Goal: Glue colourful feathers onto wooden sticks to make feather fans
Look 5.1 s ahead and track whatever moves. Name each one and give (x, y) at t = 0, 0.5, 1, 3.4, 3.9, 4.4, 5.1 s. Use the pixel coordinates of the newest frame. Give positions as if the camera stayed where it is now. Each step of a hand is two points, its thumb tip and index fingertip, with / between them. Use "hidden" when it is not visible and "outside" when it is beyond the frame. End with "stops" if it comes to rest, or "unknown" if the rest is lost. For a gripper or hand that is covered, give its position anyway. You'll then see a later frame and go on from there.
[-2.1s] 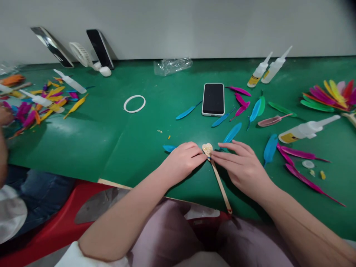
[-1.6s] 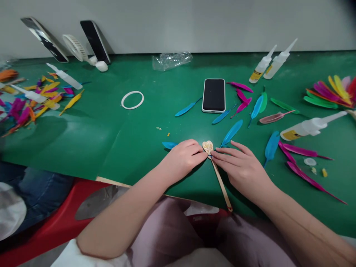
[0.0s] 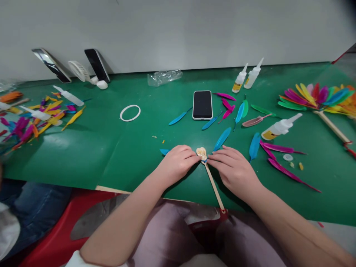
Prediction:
glue bottle with yellow label: (279, 128) (279, 128) (279, 128) (280, 129) (278, 128) (291, 128) (316, 128)
blue feather: (165, 152) (163, 157) (163, 159) (185, 150) stops
blue feather: (222, 138) (222, 139) (221, 139) (238, 143) stops
left hand: (197, 161)/(201, 159) (199, 161)/(200, 161) (200, 162)/(200, 162) (177, 126)/(176, 123) (175, 124)/(172, 119) (169, 119)/(166, 115) (167, 117)/(165, 111)
right hand: (217, 164)/(206, 162) (211, 166)/(204, 164) (212, 165)/(204, 164) (274, 128)/(310, 117) (264, 130)/(274, 122) unknown

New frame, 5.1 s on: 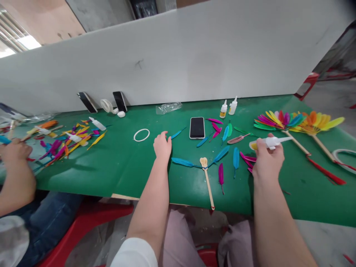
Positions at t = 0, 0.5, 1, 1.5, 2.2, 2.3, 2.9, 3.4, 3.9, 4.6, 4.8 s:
glue bottle with yellow label: (268, 143) (256, 140) (256, 143) stops
blue feather: (202, 142) (204, 140) (192, 146) (188, 150) (188, 159) stops
left hand: (170, 138)/(168, 134) (202, 146)/(199, 143) (181, 143)/(186, 141) (171, 139)/(169, 131) (184, 153)/(181, 144) (183, 153)/(182, 145) (182, 155)/(182, 147) (170, 146)/(174, 145) (181, 154)/(178, 146) (181, 150)/(179, 144) (181, 151)/(178, 145)
right hand: (259, 140)/(268, 136) (249, 143)/(254, 141) (274, 148)/(271, 141) (201, 160)/(200, 166) (214, 151)/(212, 153) (213, 154)/(210, 155) (209, 167)/(201, 166) (209, 167)/(202, 167) (208, 167)/(200, 167) (233, 160)/(238, 163) (232, 161)/(237, 165)

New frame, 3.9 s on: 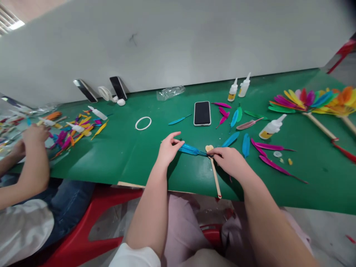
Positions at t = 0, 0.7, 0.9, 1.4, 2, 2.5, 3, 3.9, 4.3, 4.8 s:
blue feather: (190, 148) (191, 145) (190, 146) (189, 147) (189, 150) (195, 152) hidden hidden (188, 151) (188, 151)
blue feather: (246, 145) (243, 144) (243, 144) (248, 132) (221, 143) (222, 144) (222, 145) (228, 139) (225, 142) (224, 141)
left hand: (184, 141)/(181, 133) (185, 138)/(182, 131) (185, 138)/(182, 132) (181, 138)/(181, 134) (180, 138)/(182, 135) (192, 142)/(195, 139) (211, 152)/(212, 152) (198, 145)/(200, 145) (180, 142)/(185, 139) (178, 148)/(184, 147)
right hand: (215, 155)/(206, 155) (243, 147)/(249, 150) (242, 148)/(247, 152) (243, 137)/(249, 136) (220, 140)/(219, 139) (221, 142)/(219, 140) (221, 143)/(220, 142) (245, 130)/(245, 131) (224, 134)/(221, 136) (226, 140)/(221, 138)

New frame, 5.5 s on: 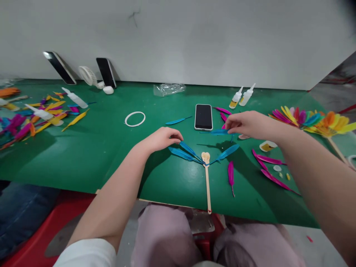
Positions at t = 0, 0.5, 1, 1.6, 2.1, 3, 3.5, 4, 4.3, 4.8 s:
blue feather: (188, 148) (185, 152) (185, 152) (185, 152) (187, 152) (183, 131) (178, 129) stops
blue feather: (176, 121) (176, 121) (179, 120) (200, 131) (197, 140) (191, 145) (187, 149) stops
blue feather: (219, 131) (215, 131) (213, 137) (213, 144) (209, 144) stops
left hand: (180, 141)/(182, 142) (173, 130)/(176, 129) (173, 121)/(172, 123) (188, 126)/(192, 124) (183, 147)/(185, 146) (187, 140)/(190, 134) (184, 143)/(187, 138) (184, 145)/(188, 141) (185, 145)/(189, 141) (186, 141)/(189, 139)
right hand: (230, 132)/(226, 132) (223, 130)/(220, 131) (222, 134)/(219, 136) (213, 138)/(211, 142) (207, 146)/(208, 153) (201, 151)/(201, 155) (208, 149)/(203, 150) (209, 156)/(204, 162) stops

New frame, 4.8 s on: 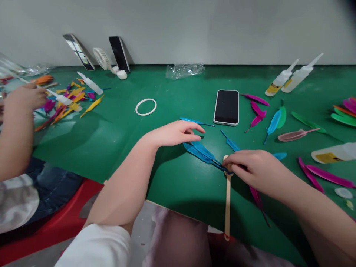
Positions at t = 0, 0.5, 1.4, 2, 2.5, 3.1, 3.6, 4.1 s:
blue feather: (202, 150) (204, 152) (207, 155) (207, 155) (206, 153) (209, 155) stops
blue feather: (232, 145) (232, 145) (232, 145) (232, 145) (232, 143) (237, 139) (249, 133) (272, 132)
left hand: (202, 139)/(205, 135) (203, 146)/(209, 139) (209, 152)/(214, 144) (210, 152)/(215, 147) (212, 144)/(215, 142) (221, 140)/(221, 135) (222, 140)/(223, 136) (226, 143)/(227, 134)
right hand: (233, 163)/(225, 169) (235, 161)/(229, 168) (236, 166)/(230, 174) (237, 168)/(229, 175) (235, 149)/(237, 140) (250, 142)/(239, 125) (265, 125)/(262, 118) (270, 130)/(265, 123)

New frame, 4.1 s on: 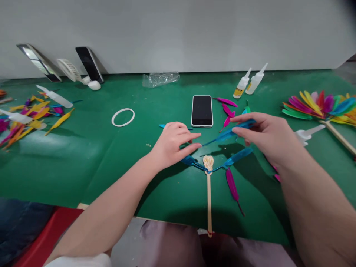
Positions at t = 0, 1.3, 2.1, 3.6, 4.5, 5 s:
blue feather: (190, 159) (172, 148) (172, 148) (188, 161) stops
blue feather: (233, 132) (230, 155) (236, 155) (236, 155) (239, 106) (223, 120)
blue feather: (245, 112) (245, 112) (243, 121) (218, 133) (198, 112) (211, 126)
left hand: (200, 146)/(201, 137) (200, 171)/(209, 175) (202, 171)/(208, 176) (203, 144)/(203, 141) (200, 137)/(198, 135) (213, 150)/(210, 148)
right hand: (232, 130)/(230, 124) (232, 148)/(229, 149) (248, 122)/(244, 126) (233, 124)/(230, 128) (235, 122)/(241, 111) (215, 137)/(221, 122)

